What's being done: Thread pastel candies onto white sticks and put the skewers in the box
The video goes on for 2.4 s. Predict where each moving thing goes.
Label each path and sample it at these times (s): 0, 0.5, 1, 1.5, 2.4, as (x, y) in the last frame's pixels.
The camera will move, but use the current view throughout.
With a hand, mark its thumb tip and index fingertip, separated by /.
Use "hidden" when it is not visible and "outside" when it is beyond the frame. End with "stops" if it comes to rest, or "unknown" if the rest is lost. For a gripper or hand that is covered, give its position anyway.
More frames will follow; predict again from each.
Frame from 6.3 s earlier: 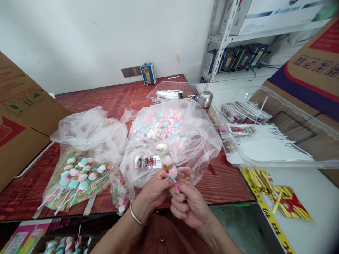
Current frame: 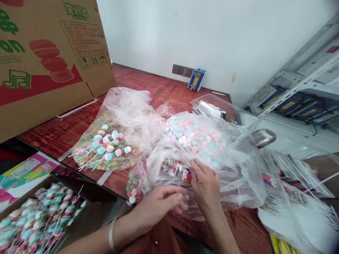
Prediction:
printed clear candy wrapper: (176, 171) (193, 169) (184, 170) (166, 174) (22, 171)
left hand: (183, 196)/(188, 197) (201, 166)/(195, 168) (182, 159)/(178, 163) (157, 161)/(155, 163) outside/(1, 174)
right hand: (194, 170)/(188, 164) (210, 176)/(208, 182) (221, 180)/(203, 185) (185, 181)/(171, 177) (89, 150)/(89, 160)

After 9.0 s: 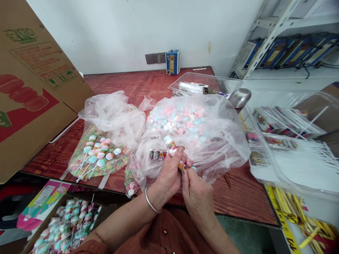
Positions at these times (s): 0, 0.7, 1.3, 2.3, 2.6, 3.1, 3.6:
printed clear candy wrapper: (175, 153) (176, 151) (180, 151) (198, 166) (190, 153) (204, 168) (216, 167)
pastel candy skewer: (175, 153) (176, 151) (180, 151) (198, 166) (190, 153) (204, 168) (216, 167)
gold twist tie: hidden hidden hidden hidden hidden (239, 177) (203, 172)
left hand: (181, 146)/(182, 149) (191, 160)/(201, 160) (191, 163)/(193, 162) (200, 184)/(198, 187) (195, 170)/(194, 168) (189, 166)/(194, 169) (196, 171)/(202, 167)
right hand: (185, 172)/(183, 178) (190, 168)/(185, 172) (193, 173)/(193, 167) (203, 191)/(197, 199) (239, 183)/(233, 176) (246, 185)/(240, 192) (206, 175)/(201, 177)

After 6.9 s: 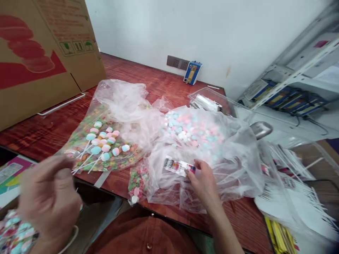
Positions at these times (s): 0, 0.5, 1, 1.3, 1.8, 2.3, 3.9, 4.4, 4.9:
printed clear candy wrapper: (180, 168) (194, 164) (195, 165) (196, 169) (191, 168) outside (179, 154) (182, 156) (193, 164)
pastel candy skewer: hidden hidden hidden hidden hidden (94, 144) hidden hidden (197, 182)
right hand: (191, 167)/(193, 162) (208, 165)/(199, 160) (211, 169)/(208, 176) (216, 166)/(214, 184) (209, 181)/(199, 170) (89, 158)/(87, 165) unknown

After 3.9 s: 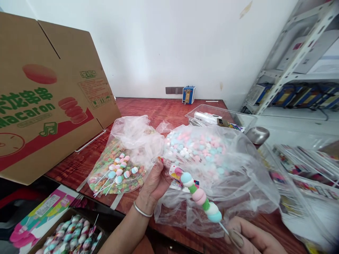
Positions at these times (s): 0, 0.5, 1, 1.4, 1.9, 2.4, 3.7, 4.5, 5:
printed clear candy wrapper: (171, 169) (174, 170) (184, 176) (186, 175) (193, 178) (199, 179) (201, 178) (200, 181) (202, 186)
pastel candy skewer: hidden hidden (195, 195) (198, 193) (199, 193) (203, 192) (211, 194) (211, 196) (208, 195)
left hand: (161, 160)/(164, 162) (166, 161)/(166, 164) (183, 164)/(184, 163) (185, 165)/(188, 168) (190, 166)/(195, 171) (199, 172)/(204, 183) (200, 169)/(204, 172) (200, 168)/(206, 176) (198, 169)/(206, 180)

